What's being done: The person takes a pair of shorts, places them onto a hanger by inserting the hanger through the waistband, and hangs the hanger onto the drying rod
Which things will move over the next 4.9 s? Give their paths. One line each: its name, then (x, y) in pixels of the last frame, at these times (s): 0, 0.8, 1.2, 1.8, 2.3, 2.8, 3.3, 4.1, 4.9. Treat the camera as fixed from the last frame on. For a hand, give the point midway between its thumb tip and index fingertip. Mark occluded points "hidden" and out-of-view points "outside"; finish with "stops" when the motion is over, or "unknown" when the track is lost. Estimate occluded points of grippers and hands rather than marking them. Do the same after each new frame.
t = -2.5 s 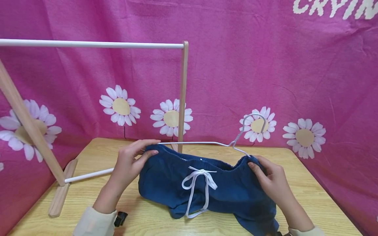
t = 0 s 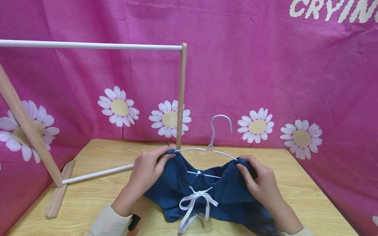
dark blue shorts with white drawstring: (207, 201) (203, 196) (204, 196) (203, 186) (203, 190) (204, 189) (204, 185) (203, 187) (201, 185)
white wire hanger: (210, 149) (203, 143) (206, 143) (217, 133) (217, 135) (214, 136) (212, 133) (206, 135) (208, 129)
left hand: (176, 150) (169, 146) (173, 147) (158, 140) (161, 145) (162, 145) (160, 143) (177, 139) (191, 131)
right hand: (239, 161) (243, 157) (245, 163) (254, 157) (255, 157) (256, 158) (259, 157) stops

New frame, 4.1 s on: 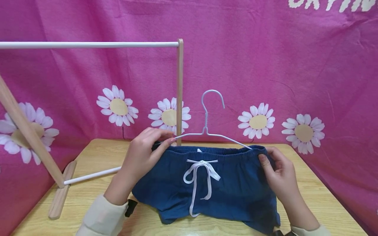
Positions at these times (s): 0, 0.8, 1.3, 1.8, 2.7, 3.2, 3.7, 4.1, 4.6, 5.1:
dark blue shorts with white drawstring: (204, 184) (201, 183) (180, 173) (148, 161) (117, 147) (108, 138) (97, 136) (92, 134) (105, 132) (114, 130)
white wire hanger: (205, 132) (207, 126) (181, 112) (148, 102) (118, 81) (109, 68) (96, 63) (97, 62) (109, 62) (118, 63)
left hand: (176, 137) (189, 128) (166, 117) (134, 108) (104, 87) (96, 74) (82, 70) (82, 68) (96, 67) (106, 68)
right hand: (258, 151) (259, 150) (268, 153) (265, 155) (252, 162) (252, 163) (248, 161) stops

